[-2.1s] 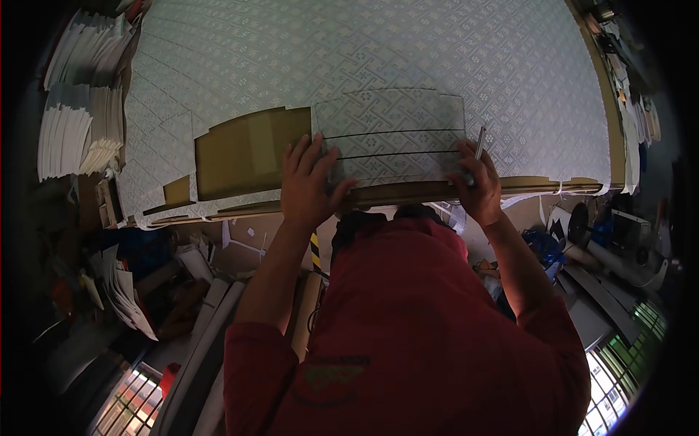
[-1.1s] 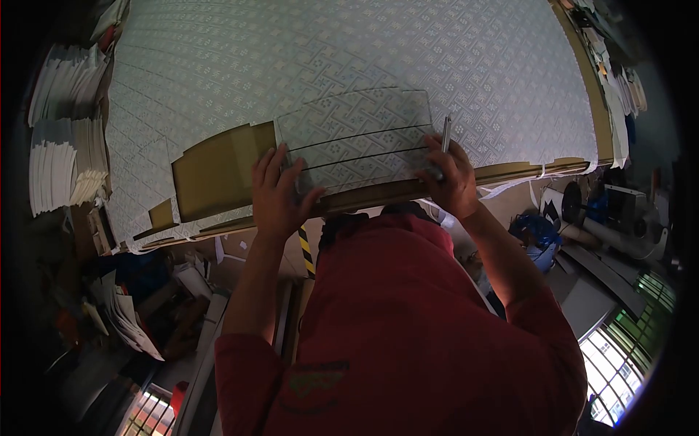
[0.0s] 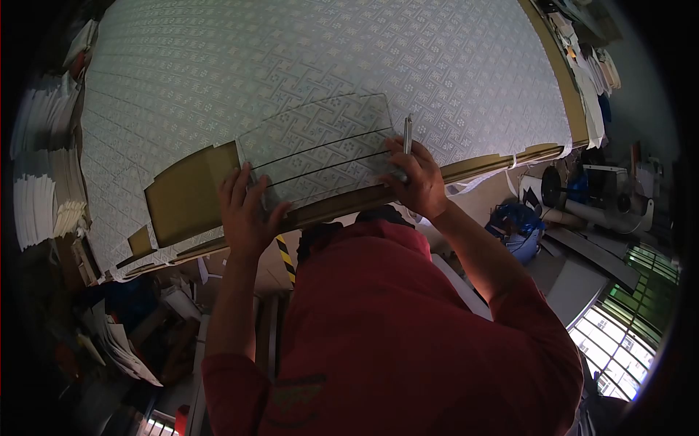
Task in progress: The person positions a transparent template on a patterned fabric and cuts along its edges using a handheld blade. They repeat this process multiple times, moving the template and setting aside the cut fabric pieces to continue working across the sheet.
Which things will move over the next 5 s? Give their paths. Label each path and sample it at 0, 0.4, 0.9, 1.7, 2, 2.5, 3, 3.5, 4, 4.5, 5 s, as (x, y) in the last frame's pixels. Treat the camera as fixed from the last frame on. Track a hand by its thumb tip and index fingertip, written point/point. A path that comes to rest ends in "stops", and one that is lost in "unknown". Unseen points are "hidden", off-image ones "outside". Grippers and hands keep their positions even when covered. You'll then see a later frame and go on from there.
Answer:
transparent template with two dark lines: (321, 148) (318, 149) (314, 152) (316, 150) (316, 149) (334, 140) (346, 140) (340, 151) (338, 152) (328, 140) (335, 147)
handheld metal blade: (407, 142) (407, 141) (407, 140) (407, 141) (406, 139) (407, 141) (446, 165) (435, 165) (428, 168) (426, 177) (424, 186)
left hand: (285, 204)/(264, 178) (286, 205)/(264, 178) (287, 204)/(263, 180) (287, 204)/(265, 180) (275, 193)/(271, 172) (300, 174)/(369, 153) (300, 175)/(370, 154) (299, 176)/(366, 154) (299, 176)/(366, 153) (300, 175)/(367, 153) (297, 170)/(369, 154)
right hand: (384, 178)/(393, 160) (383, 177)/(393, 160) (384, 174)/(394, 160) (384, 174)/(394, 160) (384, 175)/(393, 161) (388, 176)/(396, 159) (435, 179)/(435, 164) (428, 176)/(428, 166) (424, 176)/(424, 169) (259, 240)/(257, 236) (418, 184)/(420, 178)

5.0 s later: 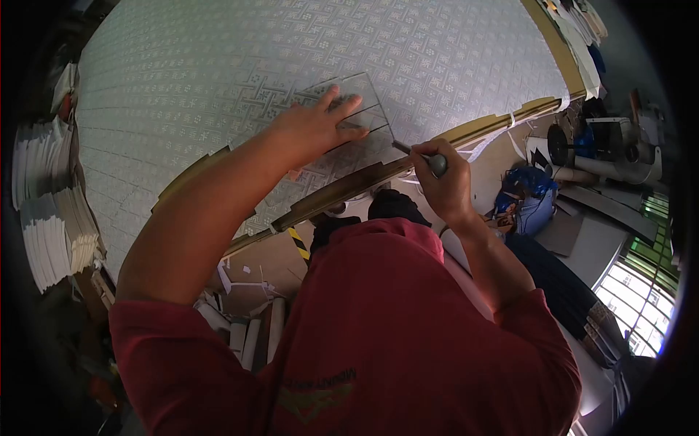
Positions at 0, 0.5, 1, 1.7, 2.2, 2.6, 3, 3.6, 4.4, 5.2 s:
transparent template with two dark lines: (325, 133) (328, 135) (327, 131) (330, 129) (320, 130) (313, 131) (316, 133) (309, 134) stops
handheld metal blade: (421, 156) (422, 154) (423, 160) (402, 112) (392, 87) (389, 51) (374, 59) (366, 81) (368, 80) (261, 101)
right hand: (413, 155)/(415, 149) (413, 151)/(420, 147) (413, 157)/(422, 154) (392, 111)/(399, 109) (380, 89)/(386, 86) (386, 60)/(384, 54) (368, 73)/(367, 67) (359, 80)/(365, 76) (362, 81)/(367, 74) (262, 110)/(260, 104)

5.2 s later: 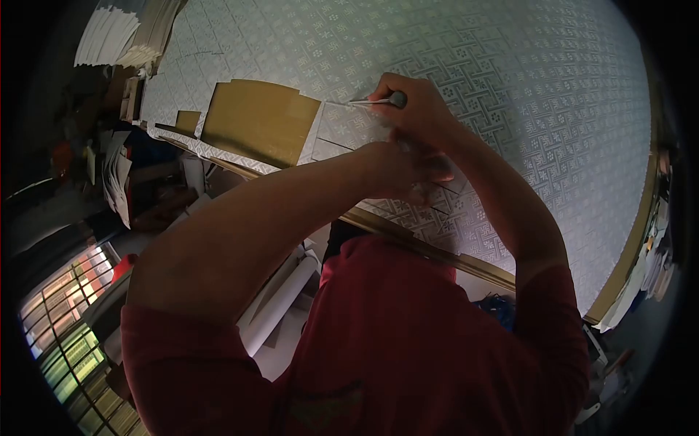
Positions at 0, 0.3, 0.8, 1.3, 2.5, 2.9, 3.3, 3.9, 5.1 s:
transparent template with two dark lines: (388, 163) (389, 166) (391, 168) (387, 165) (389, 161) (396, 167) (376, 159) (449, 187) (508, 235)
handheld metal blade: (381, 101) (379, 92) (355, 72) (370, 89) (317, 77) (288, 178) (315, 118) (550, 206) (532, 250)
left hand: (424, 212)/(443, 179) (416, 206)/(443, 184) (415, 206)/(446, 186) (422, 209)/(451, 179) (407, 203)/(430, 209) (423, 211)/(450, 181) (423, 209)/(445, 184) (409, 202)/(477, 173) (340, 160)/(314, 129)
right hand: (375, 111)/(378, 103) (372, 103)/(373, 94) (364, 89)/(359, 80) (363, 100)/(366, 91) (330, 88)/(323, 81) (300, 185)/(293, 182) (307, 132)/(304, 123) (539, 205)/(541, 197) (519, 246)/(528, 240)

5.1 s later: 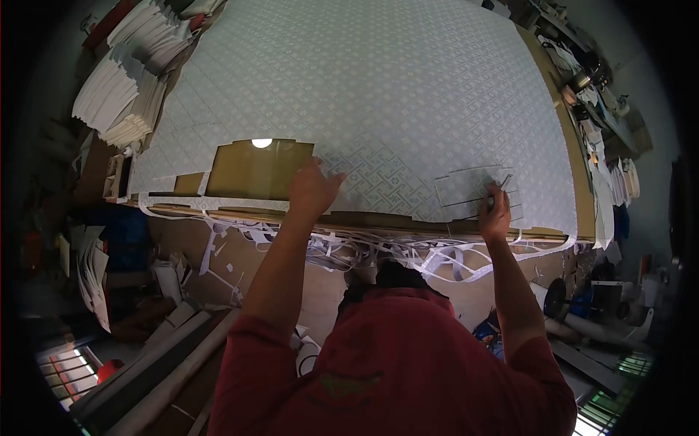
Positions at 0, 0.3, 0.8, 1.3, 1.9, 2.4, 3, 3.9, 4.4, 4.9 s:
handheld metal blade: (498, 192) (498, 190) (498, 191) (499, 190) (500, 190) (366, 146) (355, 148) (351, 146) (397, 181) (464, 218)
cut piece of patterned fabric: (374, 179) (374, 179) (373, 178) (376, 175) (373, 174) (371, 175) (374, 177) (373, 175) (374, 170) (294, 143)
left hand: (342, 174)/(314, 161) (351, 175)/(323, 160) (334, 168)/(305, 151) (338, 168)/(316, 144) (339, 172)/(320, 145) (343, 176)/(331, 153) (343, 178)/(328, 153) (340, 175)/(328, 151) (340, 178)/(315, 146) (251, 145)/(247, 149)
right hand: (488, 197)/(491, 187) (488, 197)/(491, 187) (488, 197)/(492, 185) (488, 199)/(492, 185) (488, 197)/(492, 188) (358, 151)/(356, 144) (350, 148)/(348, 144) (343, 145)/(349, 140) (389, 186)/(390, 177) (453, 225)/(455, 211)

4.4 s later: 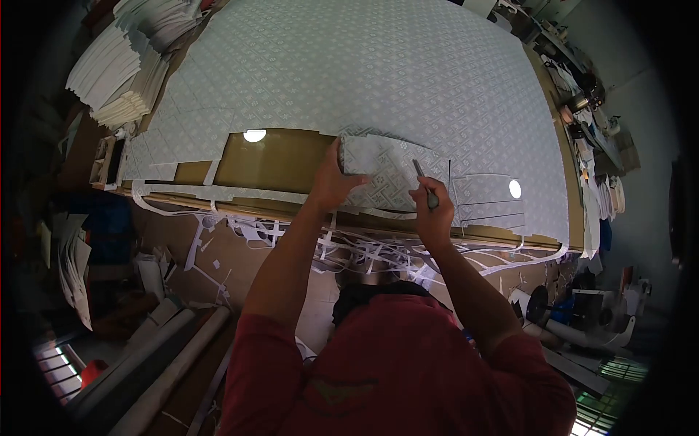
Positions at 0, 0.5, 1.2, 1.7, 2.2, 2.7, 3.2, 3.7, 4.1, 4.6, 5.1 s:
handheld metal blade: (426, 185) (482, 224) (513, 243) (544, 232) (534, 215) (531, 216) stops
cut piece of patterned fabric: (393, 172) (316, 137) hidden hidden hidden hidden hidden hidden hidden hidden hidden
left hand: (366, 178)/(339, 142) (273, 135)/(265, 138) (435, 208)/(432, 180) (477, 233)/(470, 201) (466, 219)/(472, 187) stops
right hand: (419, 190)/(420, 181) (472, 230)/(475, 218) (507, 241)/(508, 236) (537, 234)/(539, 227) (517, 228)/(528, 216) (514, 227)/(525, 216) stops

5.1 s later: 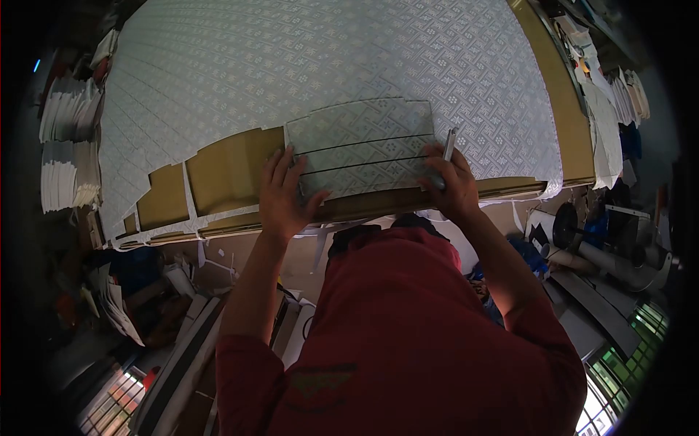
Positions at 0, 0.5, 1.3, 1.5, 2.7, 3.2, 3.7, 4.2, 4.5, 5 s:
transparent template with two dark lines: (363, 146) (360, 147) (370, 146) (368, 144) (371, 145) (385, 142) (389, 151) (386, 151) (385, 150) hidden
handheld metal blade: (447, 154) (447, 153) (449, 153) (448, 153) (449, 153) (467, 170) (473, 182) (467, 173) stops
left hand: (323, 192)/(304, 157) (325, 193)/(304, 159) (333, 170)/(344, 131) (325, 196)/(318, 159) (342, 163)/(380, 147) (344, 161)/(413, 163) stops
right hand: (422, 182)/(429, 164) (423, 181)/(431, 163) (424, 181)/(434, 162) (423, 181)/(433, 162) (424, 180)/(434, 163) (445, 195)/(454, 177) (465, 187)/(465, 178) (458, 182)/(459, 175) stops

